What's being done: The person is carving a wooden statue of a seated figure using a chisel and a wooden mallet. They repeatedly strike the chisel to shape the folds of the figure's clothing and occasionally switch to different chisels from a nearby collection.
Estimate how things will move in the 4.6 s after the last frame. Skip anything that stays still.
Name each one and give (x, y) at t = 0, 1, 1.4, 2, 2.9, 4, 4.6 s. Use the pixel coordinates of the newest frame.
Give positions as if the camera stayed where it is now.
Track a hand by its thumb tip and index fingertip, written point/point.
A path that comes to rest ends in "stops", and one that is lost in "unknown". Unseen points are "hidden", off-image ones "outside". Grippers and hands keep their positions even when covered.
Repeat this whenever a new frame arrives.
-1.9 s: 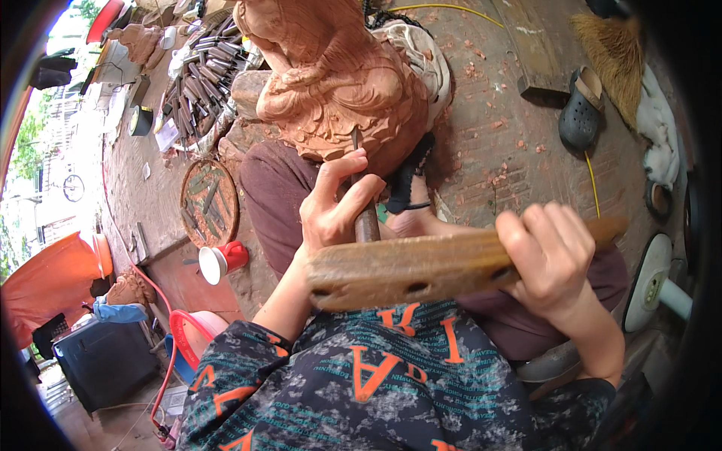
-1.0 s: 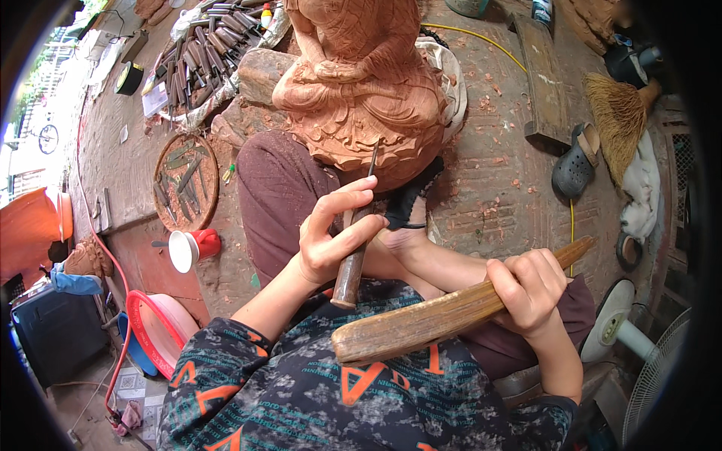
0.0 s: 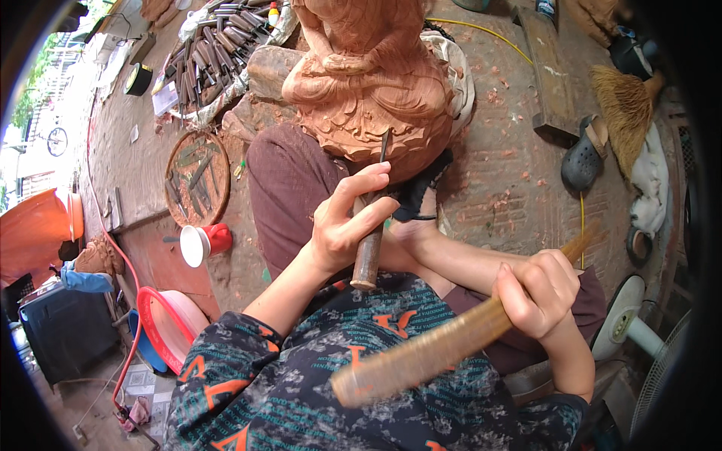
flat wooden mallet with holes: (468, 331) (464, 305) (513, 283) (513, 215) (527, 225) (563, 240) (555, 239)
narrow chisel with dark wooden handle: (372, 220) (342, 226) (218, 88) hidden hidden hidden hidden
dark-handled chisel with green band: hidden hidden hidden hidden (246, 35) (486, 163) (477, 164)
left hand: (387, 206)/(392, 202) (381, 218)/(371, 195) (220, 71)/(210, 66) (265, 37)/(255, 30) (260, 31)/(254, 17) (531, 206)/(525, 161) (524, 211)/(517, 162)
right hand: (506, 273)/(504, 272) (488, 262)/(499, 249) (463, 244)/(483, 228) (438, 217)/(474, 192) (448, 221)/(486, 196) (537, 238)/(556, 206) (526, 236)/(539, 205)

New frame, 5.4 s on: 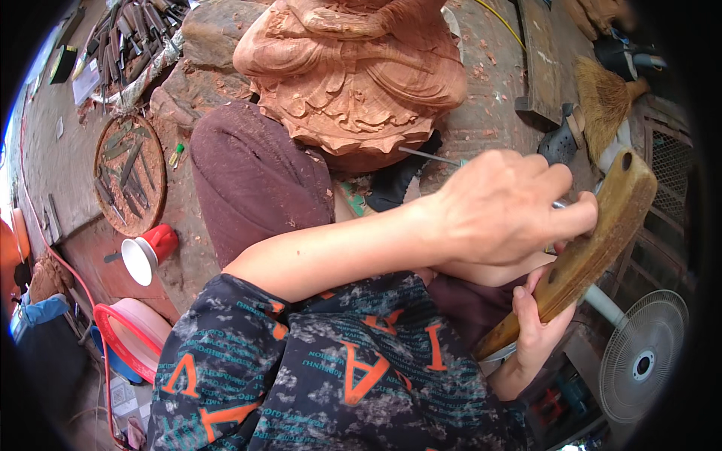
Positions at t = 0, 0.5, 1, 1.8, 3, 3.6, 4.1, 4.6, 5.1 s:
flat wooden mallet with holes: (575, 265) (562, 260) (468, 192) (434, 172) (395, 156) (334, 167) (319, 165) (359, 199) (480, 248)
dark-handled chisel with green band: (502, 183) (487, 172) (319, 32) hidden hidden hidden hidden hidden hidden
long thin chisel with dark wooden handle: hidden hidden hidden hidden hidden hidden outside (296, 89) (480, 224)
left hand: (551, 234)/(574, 204) (534, 224)/(560, 193) (365, 25)/outside outside (125, 72)/(121, 74) outside unknown
right hand: (516, 292)/(557, 248) (496, 294)/(538, 247) (442, 258)/(483, 202) (407, 226)/(445, 186) (371, 220)/(407, 172) (327, 226)/(353, 171) (316, 220)/(345, 172) (339, 273)/(382, 222) (412, 281)/(444, 244)

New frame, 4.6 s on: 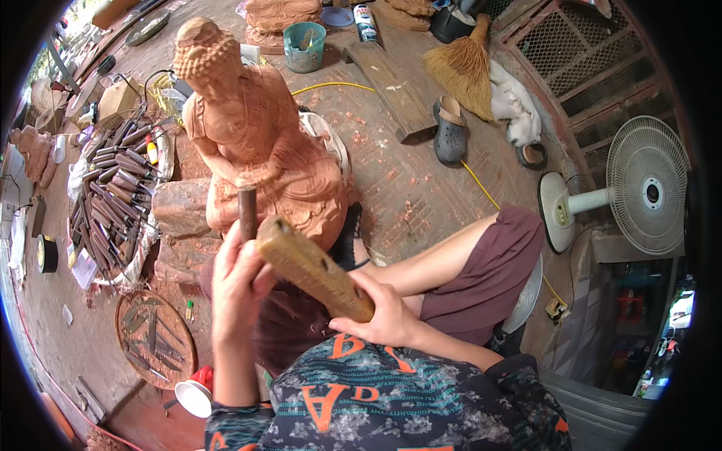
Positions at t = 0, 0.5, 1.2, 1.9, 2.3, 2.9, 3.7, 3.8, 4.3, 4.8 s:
flat wooden mallet with holes: (318, 274) (413, 255) (475, 240) (474, 241) (469, 229) (476, 236) (478, 238) (480, 236) (475, 234) (475, 231)
long thin chisel with dark wooden handle: (248, 231) (372, 241) (389, 217) (385, 234) (385, 202) (395, 227) (387, 218) (387, 208) (391, 198) (378, 196)
left hand: (255, 238)/(261, 216) (394, 235)/(378, 203) (431, 232)/(424, 203) (417, 252)/(400, 228) (419, 213)/(401, 186) (425, 239)/(422, 218) (414, 221)/(409, 208) (416, 206)/(407, 193) (433, 200)/(424, 178) (423, 203)/(397, 175)
right hand: (332, 325)/(340, 280) (385, 305)/(390, 269) (446, 269)/(458, 231) (426, 284)/(459, 240) (433, 274)/(459, 231) (432, 277)/(453, 255) (434, 280)/(460, 235) (438, 278)/(464, 234) (443, 274)/(455, 244) (443, 270)/(455, 237)

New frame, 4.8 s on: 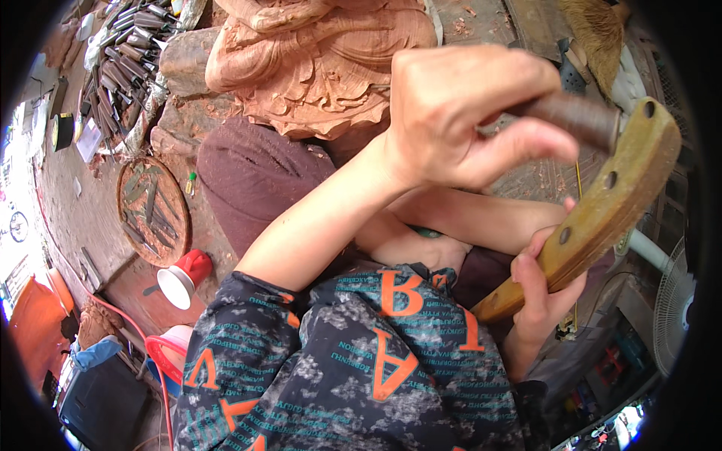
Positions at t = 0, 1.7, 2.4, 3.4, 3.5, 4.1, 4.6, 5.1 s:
flat wooden mallet with holes: (587, 225) (567, 234) (545, 217) (428, 359) (428, 355) (434, 371) (429, 344) (427, 341)
long thin chisel with dark wooden handle: (502, 104) (467, 171) (443, 188) (324, 245) (309, 241) (325, 220) (267, 225) (323, 225)
left hand: (569, 157)/(545, 87) (533, 238)/(537, 199) (496, 291)/(484, 225) (359, 255)/(335, 251) (353, 236)/(324, 247) (366, 186)/(345, 194) (311, 236)/(274, 246) (349, 220)/(319, 234)
right hand: (528, 253)/(557, 213) (515, 285)/(542, 254) (495, 274)/(524, 239) (450, 309)/(421, 345) (445, 311)/(419, 344) (467, 319)/(438, 361) (457, 300)/(428, 330) (452, 307)/(429, 318)

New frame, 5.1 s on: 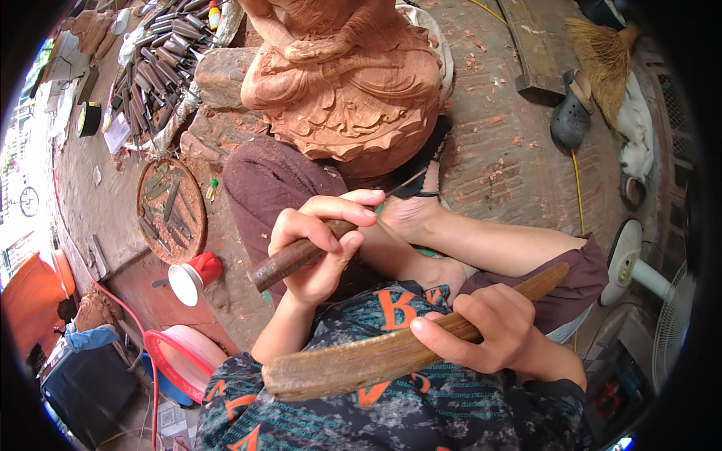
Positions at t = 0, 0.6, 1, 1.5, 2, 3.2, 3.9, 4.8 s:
flat wooden mallet with holes: (417, 347) (451, 319) (454, 300) (448, 266) (438, 254) (438, 248) stops
long thin chisel with dark wooden handle: (333, 231) (295, 211) (286, 213) (258, 211) (163, 82) hidden hidden hidden
left hand: (355, 229)/(328, 238) (324, 203)/(297, 194) (323, 199)/(299, 191) (250, 198)/(232, 154) (174, 67)/(167, 57) (140, 124)/(145, 119) (149, 135)/(145, 128) (195, 68)/(186, 65)
right hand: (444, 320)/(420, 324) (456, 297)/(439, 302) (457, 287)/(442, 284) (451, 268)/(432, 252) (444, 257)/(426, 238) (446, 254)/(428, 233) stops

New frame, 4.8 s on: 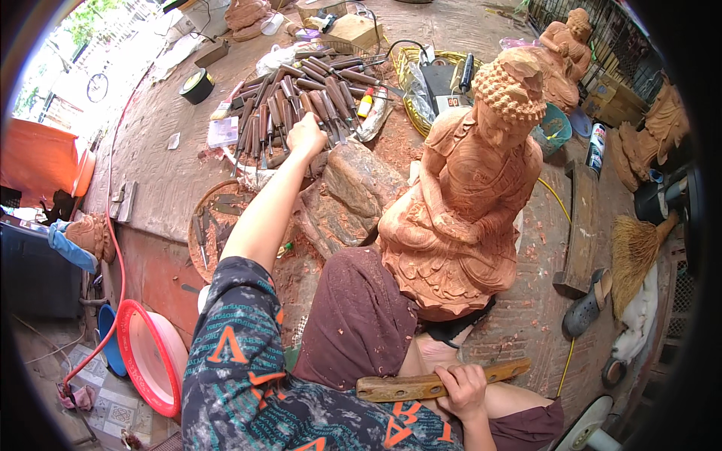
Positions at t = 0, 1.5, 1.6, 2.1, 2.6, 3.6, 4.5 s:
flat wooden mallet with holes: (442, 383) (471, 436) (474, 435) (485, 422) (475, 418) (472, 419) (477, 419)
flat chisel with light wooden handle: hidden (426, 351) (424, 350) (428, 352) (422, 352) (411, 346) (426, 351)
left hand: (321, 132)/(314, 122) (423, 391)/(447, 389) (421, 389)/(446, 386) (423, 391)/(446, 389) (417, 391)/(447, 389) (409, 385)/(425, 381) (425, 393)/(448, 384)
right hand: (443, 390)/(439, 370) (487, 412)/(488, 419) (493, 409)/(487, 418) (511, 395)/(501, 403) (491, 404)/(489, 399) (485, 406)/(485, 400) (509, 401)/(506, 406)

